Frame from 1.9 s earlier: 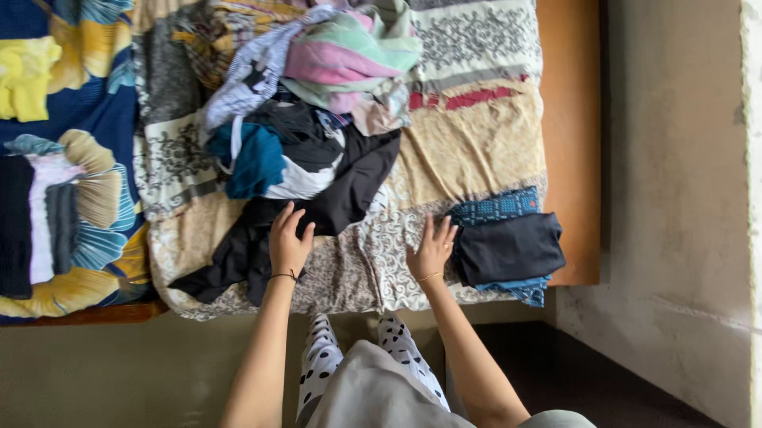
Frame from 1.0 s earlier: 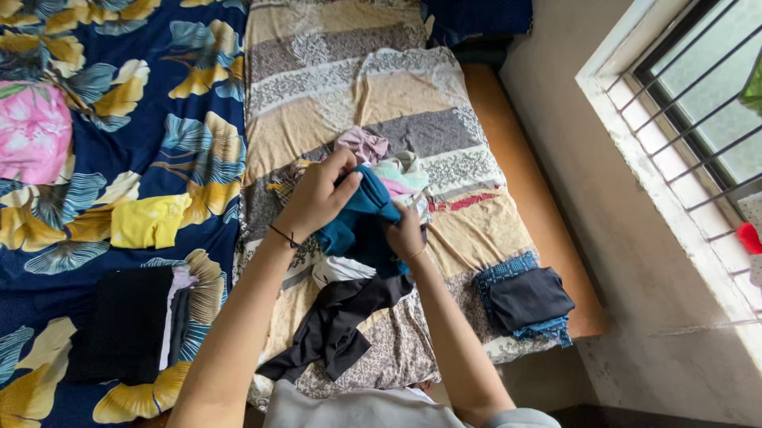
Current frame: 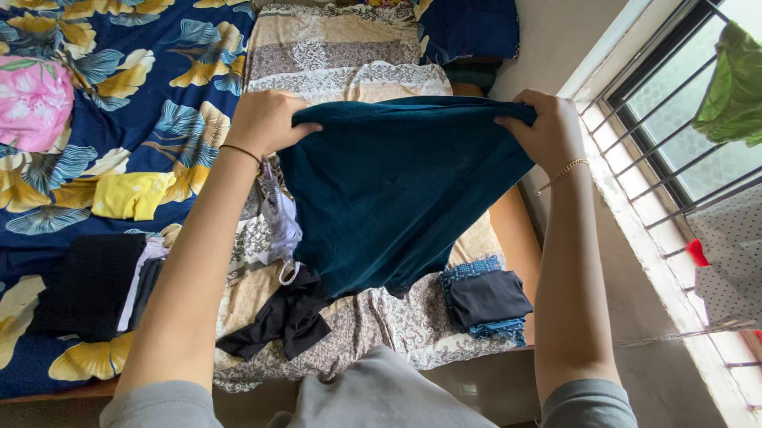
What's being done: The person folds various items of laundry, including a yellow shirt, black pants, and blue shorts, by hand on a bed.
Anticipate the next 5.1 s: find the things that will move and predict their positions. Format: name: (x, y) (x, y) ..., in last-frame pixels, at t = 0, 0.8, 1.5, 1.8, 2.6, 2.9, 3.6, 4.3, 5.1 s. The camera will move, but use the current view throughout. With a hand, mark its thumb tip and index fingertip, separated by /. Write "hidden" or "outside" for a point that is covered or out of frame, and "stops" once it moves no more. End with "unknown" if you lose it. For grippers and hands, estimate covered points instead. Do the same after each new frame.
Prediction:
teal shirt with dark sleeves: (393, 184) (412, 208) (407, 233) (363, 265) (382, 235) (414, 233) (396, 131) (366, 237) (371, 243)
lavender printed top with straps: (274, 220) (274, 220) (293, 260) (312, 282) (253, 273) stops
left hand: (316, 127)/(302, 113) (290, 181)/(289, 180) (319, 216)/(321, 213) (332, 216)/(334, 222) (382, 245)/(382, 182) (365, 254)/(364, 234) (291, 35)/(291, 42) (283, 311)/(292, 301) (315, 211)/(312, 207)
right hand: (498, 120)/(508, 112) (503, 150)/(509, 141) (452, 185)/(438, 172) (346, 228)/(340, 219) (381, 201)/(373, 191) (467, 179)/(474, 159) (548, 53)/(535, 46) (476, 296)/(474, 289) (443, 222)/(442, 216)

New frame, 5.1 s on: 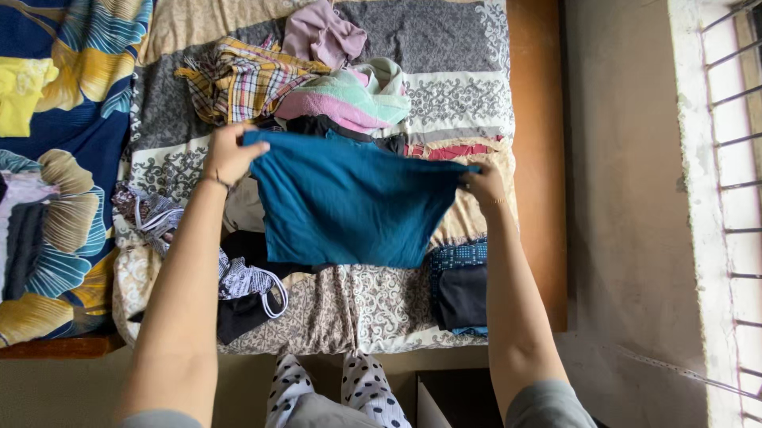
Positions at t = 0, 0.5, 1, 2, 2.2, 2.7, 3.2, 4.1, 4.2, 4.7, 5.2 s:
teal shirt with dark sleeves: (351, 200) (342, 162) (348, 142) (372, 194) (373, 180) (420, 196) (414, 217) (385, 245) (368, 247) (437, 254) (472, 259)
left hand: (266, 147)/(262, 136) (284, 210)/(271, 215) (303, 174)/(290, 157) (333, 116)/(348, 117) (332, 90)/(342, 94) (372, 97)/(380, 98) (375, 257)/(375, 250) (373, 246)/(356, 232) (361, 252)/(344, 236) (427, 273)/(422, 256) (453, 263)/(452, 259)
right hand: (463, 175)/(464, 163) (409, 218)/(425, 222) (408, 150)/(413, 145) (413, 250)/(428, 203) (385, 300)/(429, 243) (508, 196)/(529, 191) (449, 314)/(442, 302) (405, 274)/(426, 269) (404, 272)/(405, 275) (509, 283)/(500, 269) (480, 254)/(516, 236)

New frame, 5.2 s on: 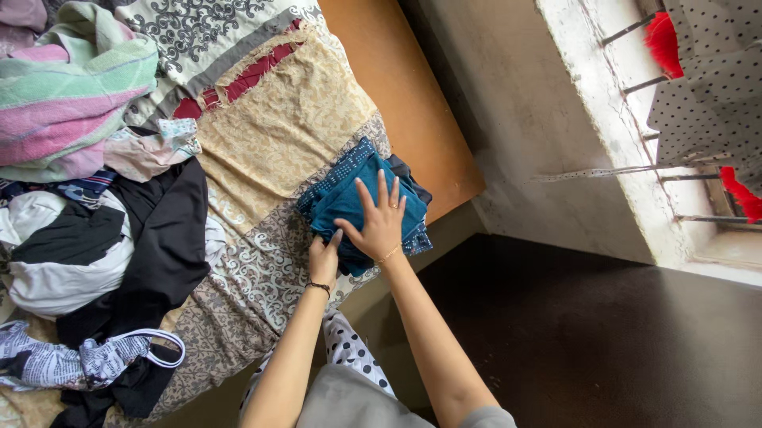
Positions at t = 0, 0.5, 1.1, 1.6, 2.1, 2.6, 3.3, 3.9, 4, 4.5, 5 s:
teal shirt with dark sleeves: (367, 212) (380, 212) stops
lavender printed top with straps: (65, 360) (65, 360) (63, 348) (88, 323) (87, 323) (88, 308) outside outside outside outside outside
left hand: (340, 233)/(340, 228) (217, 283)/(223, 280) (68, 365)/(74, 359) (14, 349)/(37, 335) (18, 332)/(45, 331) (9, 286)/(27, 287) outside outside outside outside outside
right hand: (336, 221)/(359, 182) (301, 236)/(318, 198) (145, 334)/(137, 310) (150, 337)/(154, 318) (52, 360)/(56, 337) (82, 346)/(92, 324) outside outside outside outside outside

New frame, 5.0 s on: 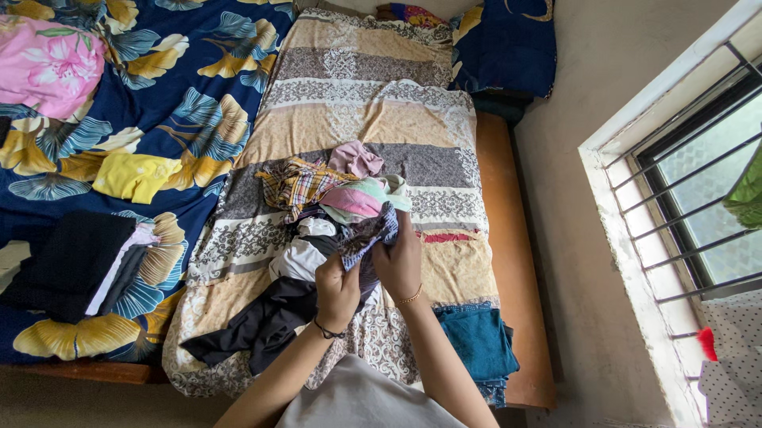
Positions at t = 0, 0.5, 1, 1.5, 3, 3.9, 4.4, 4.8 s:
lavender printed top with straps: (370, 241) (370, 246) (366, 255) (359, 251) (358, 240) (363, 260) stops
left hand: (357, 256)/(361, 252) (351, 253)/(354, 246) (353, 243)/(357, 236) (343, 240)/(350, 232) (364, 237)/(368, 232) (357, 238)/(362, 231) (341, 224)/(365, 234) (348, 224)/(358, 229)
right hand: (383, 239)/(395, 213) (369, 254)/(383, 216) (404, 228)/(410, 228) (377, 247)/(387, 249) (371, 254)/(381, 245) (376, 260)/(373, 240) (386, 242)/(389, 246) (376, 245)/(378, 244)

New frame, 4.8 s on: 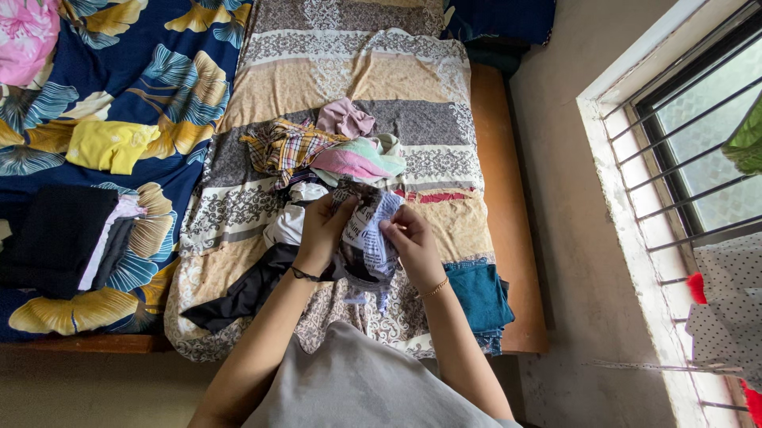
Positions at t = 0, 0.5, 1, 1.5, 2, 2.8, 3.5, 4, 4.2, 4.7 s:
lavender printed top with straps: (369, 238) (368, 240) (365, 250) (374, 244) (374, 233) (384, 238) (388, 242) (385, 239) (376, 239) (374, 239)
left hand: (352, 201)/(362, 206) (337, 194)/(349, 204) (352, 203)/(351, 210) (362, 225)/(368, 217) (361, 215)/(361, 215) (380, 233)/(379, 219) (389, 258)/(390, 233) (366, 214)/(365, 207) (360, 221)/(357, 216) (359, 214)/(363, 211)
right hand: (382, 222)/(384, 221) (391, 234)/(388, 236) (372, 236)/(373, 220) (395, 226)/(379, 219) (394, 225)/(400, 225) (406, 219)/(407, 216) (408, 220)/(413, 229) (411, 236)/(404, 217) (389, 248)/(383, 231) (387, 247)/(382, 226)

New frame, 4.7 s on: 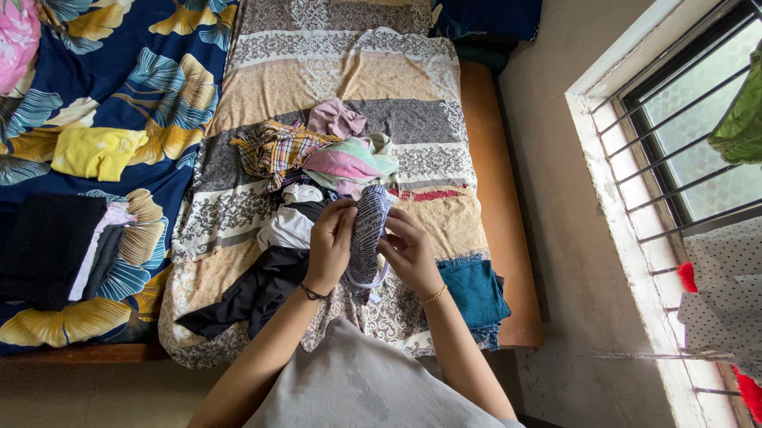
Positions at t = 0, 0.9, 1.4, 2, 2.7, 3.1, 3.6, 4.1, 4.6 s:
lavender printed top with straps: (368, 235) (370, 230) (375, 207) (363, 238) (238, 224) (214, 216) (199, 222) outside outside
left hand: (352, 211)/(356, 208) (356, 216)/(366, 215) (369, 229)/(368, 215) (362, 225)/(349, 206) (244, 217)/(243, 180) (212, 210)/(202, 179) (202, 210)/(211, 188) outside (196, 257)/(193, 251)
right hand: (381, 243)/(376, 222) (389, 222)/(390, 214) (392, 212)/(394, 205) (389, 216)/(376, 192) (257, 196)/(253, 185) (234, 195)/(230, 193) (172, 203)/(181, 191) (170, 239)/(164, 209) (321, 232)/(322, 213)

